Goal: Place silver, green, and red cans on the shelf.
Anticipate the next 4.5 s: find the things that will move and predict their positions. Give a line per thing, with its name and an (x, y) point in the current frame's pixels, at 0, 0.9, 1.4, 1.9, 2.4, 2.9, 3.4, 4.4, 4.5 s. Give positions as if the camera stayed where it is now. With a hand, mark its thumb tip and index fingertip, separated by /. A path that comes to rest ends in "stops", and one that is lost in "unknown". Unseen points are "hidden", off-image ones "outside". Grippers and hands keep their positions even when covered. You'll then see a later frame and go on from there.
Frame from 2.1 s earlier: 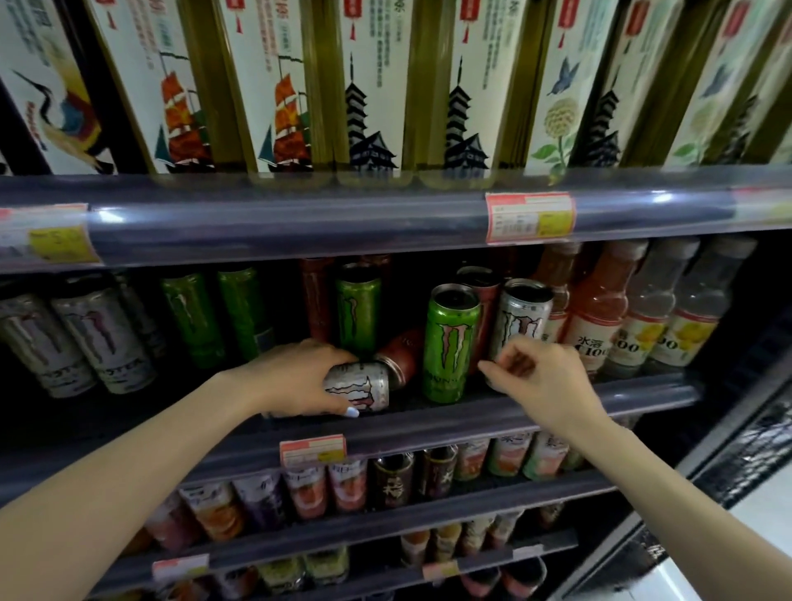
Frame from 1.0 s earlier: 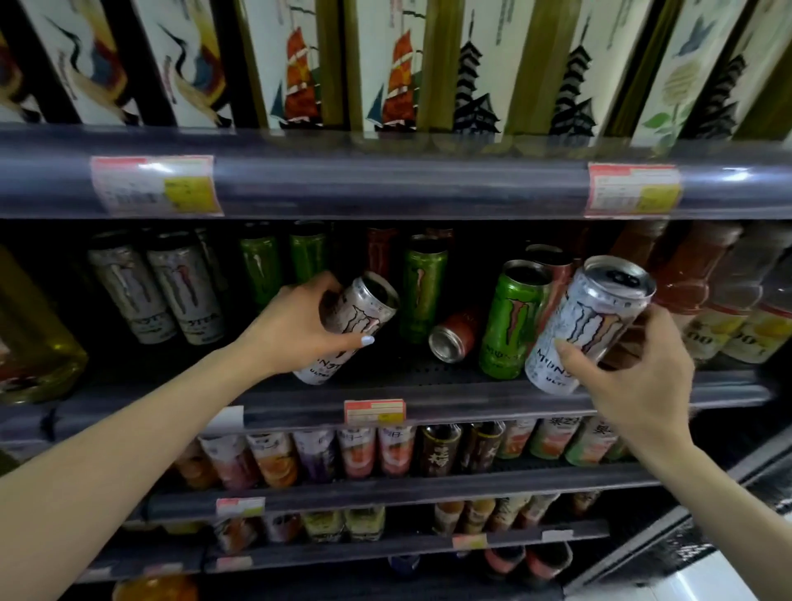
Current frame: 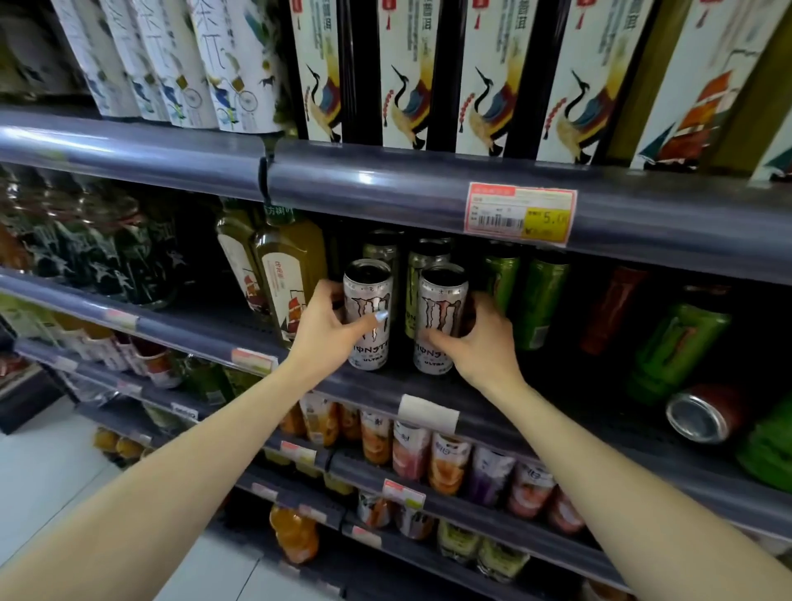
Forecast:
silver Monster can: (439, 318) (422, 315) stops
green Monster can: (677, 349) (677, 349) (677, 349) (677, 349) (677, 349) (677, 349) (676, 348) (517, 328) (491, 323)
green Monster can: (772, 444) (772, 444) (772, 444) (772, 444) (772, 444) (772, 444) outside (609, 354) (570, 347)
left hand: (380, 313)/(352, 289) (379, 299)/(371, 268) (375, 295)/(367, 263) (378, 304)/(365, 268) (414, 353)/(403, 300) (657, 372)/(646, 328) (689, 366)/(645, 320) (534, 340)/(495, 319) (506, 336)/(470, 322)
right hand: (419, 330)/(452, 299) (400, 321)/(441, 291) (395, 321)/(438, 291) (413, 329)/(447, 296) (542, 356)/(545, 343) (715, 435)/(717, 426) (789, 433)/outside (588, 371)/(625, 358) (553, 360)/(586, 351)

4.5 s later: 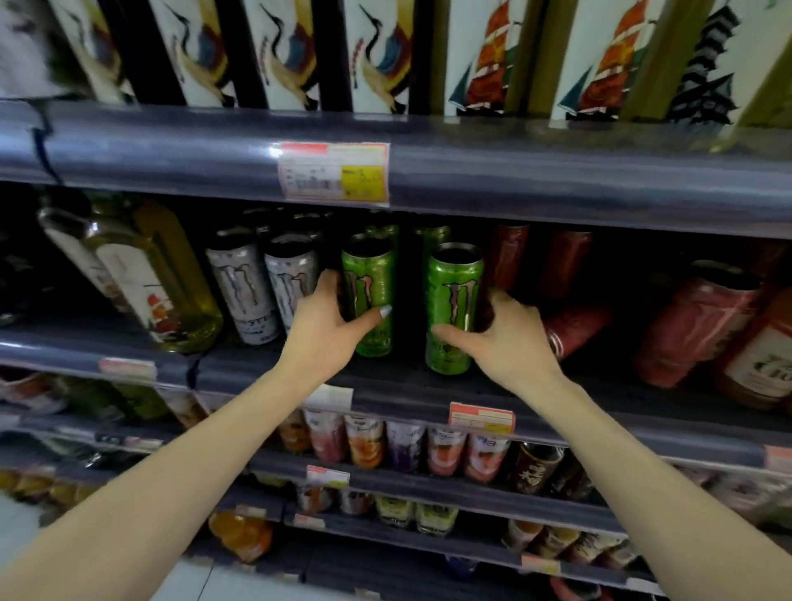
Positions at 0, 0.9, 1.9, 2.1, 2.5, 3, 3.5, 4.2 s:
green Monster can: (452, 309) (429, 292) stops
red Monster can: (574, 330) (574, 330) (574, 330) (586, 331) (577, 329) (556, 319) (519, 287) (523, 288)
red Monster can: (695, 325) (695, 325) (695, 325) (695, 325) (699, 324) (651, 317) (594, 296) (585, 291)
left hand: (386, 306)/(350, 297) (392, 296)/(361, 280) (552, 336)/(522, 296) (587, 317)/(545, 288) (585, 337)/(547, 323) (555, 355)/(521, 328) (539, 320)/(489, 301) (547, 324)/(485, 294)
right hand: (431, 324)/(466, 311) (409, 308)/(444, 285) (623, 349)/(643, 323) (674, 346)/(709, 330) (655, 350)/(710, 324) (613, 333)/(661, 317) (559, 312)/(598, 294) (551, 308)/(584, 286)

